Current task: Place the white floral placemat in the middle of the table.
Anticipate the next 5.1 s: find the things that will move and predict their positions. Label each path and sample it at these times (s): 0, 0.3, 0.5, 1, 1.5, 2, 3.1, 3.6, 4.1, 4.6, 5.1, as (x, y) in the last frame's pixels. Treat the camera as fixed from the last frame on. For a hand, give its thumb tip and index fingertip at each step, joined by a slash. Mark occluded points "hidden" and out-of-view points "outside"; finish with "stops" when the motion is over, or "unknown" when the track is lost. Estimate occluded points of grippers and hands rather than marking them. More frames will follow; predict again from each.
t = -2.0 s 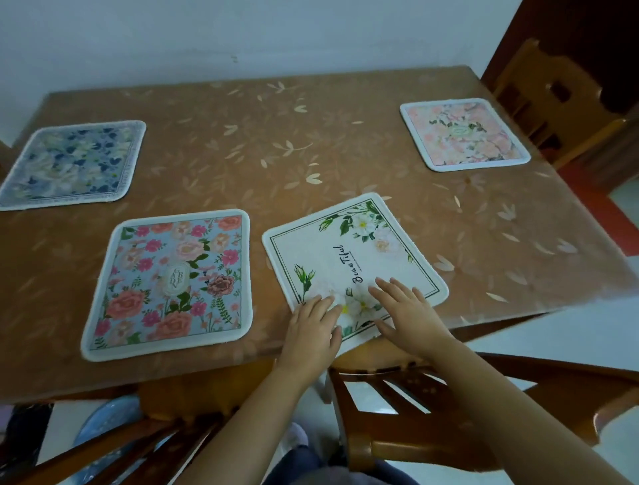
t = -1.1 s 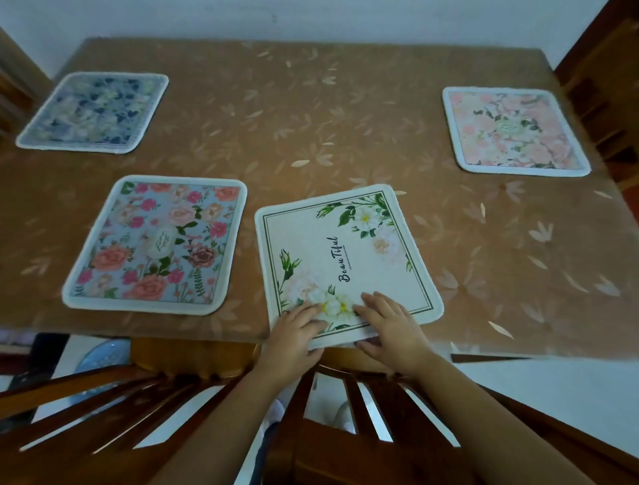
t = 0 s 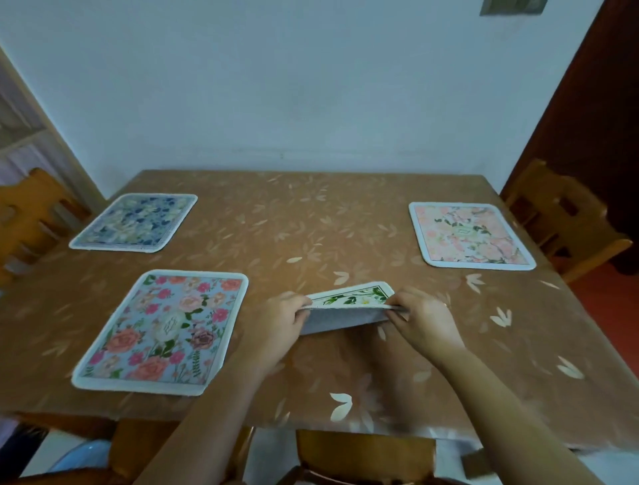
white floral placemat: (346, 307) (372, 290) (376, 277) (381, 247) (367, 325) (366, 329) (344, 320) (332, 324) (326, 328) (360, 334) (377, 334)
left hand: (306, 303)/(311, 297) (323, 273)/(331, 271) (332, 243)/(340, 240) (335, 245)/(340, 244) (324, 382)/(332, 377) (346, 397)/(350, 388) (333, 375)/(336, 373) (326, 372)/(330, 369) (292, 374)/(302, 371) (316, 386)/(331, 373) (329, 390)/(336, 382)
right hand: (393, 310)/(393, 308) (421, 287)/(421, 282) (423, 255)/(425, 254) (426, 257)/(426, 253) (400, 385)/(396, 380) (395, 395)/(390, 391) (370, 380)/(370, 378) (347, 374)/(350, 376) (368, 375)/(365, 371) (397, 395)/(397, 391) (411, 411)/(415, 402)

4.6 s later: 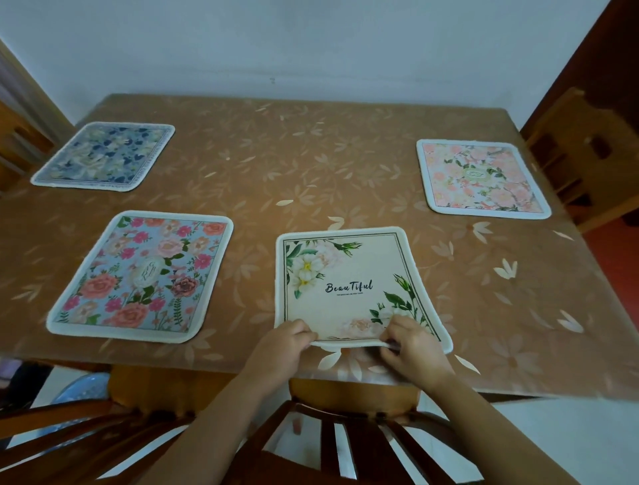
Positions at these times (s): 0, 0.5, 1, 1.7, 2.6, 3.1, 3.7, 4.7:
white floral placemat: (352, 287) (370, 287) (361, 282) stops
left hand: (302, 339)/(319, 326) (316, 342)/(324, 334) (306, 349)/(310, 347) (310, 353)/(310, 348) (313, 354)/(311, 345) (313, 355)/(310, 345) (312, 355)/(310, 345) (305, 358)/(315, 343)
right hand: (388, 349)/(389, 346) (401, 364)/(406, 356) (403, 362)/(401, 355) (402, 364)/(402, 357) (403, 367)/(410, 346) (406, 363)/(408, 344) (402, 363)/(403, 345) (409, 358)/(407, 350)

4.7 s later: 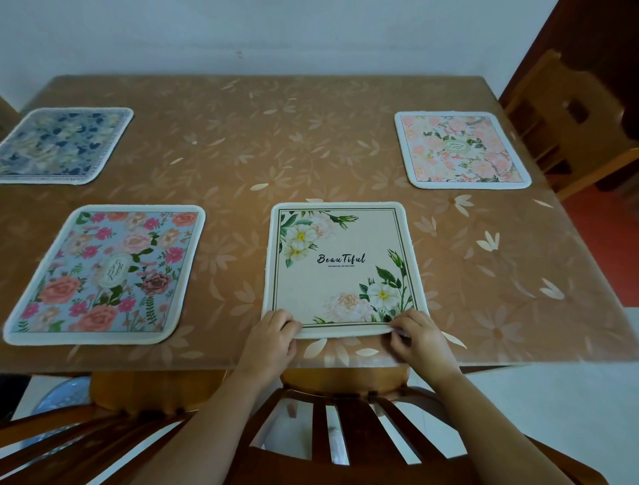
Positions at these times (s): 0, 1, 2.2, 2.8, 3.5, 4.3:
left hand: (289, 348)/(298, 332) (298, 342)/(298, 332) (326, 248)/(314, 223) (318, 238)/(303, 215) (323, 303)/(313, 271) (314, 331)/(317, 302)
right hand: (396, 338)/(393, 330) (394, 347)/(398, 335) (342, 249)/(355, 219) (351, 235)/(366, 211) (358, 307)/(372, 273) (333, 326)/(345, 297)

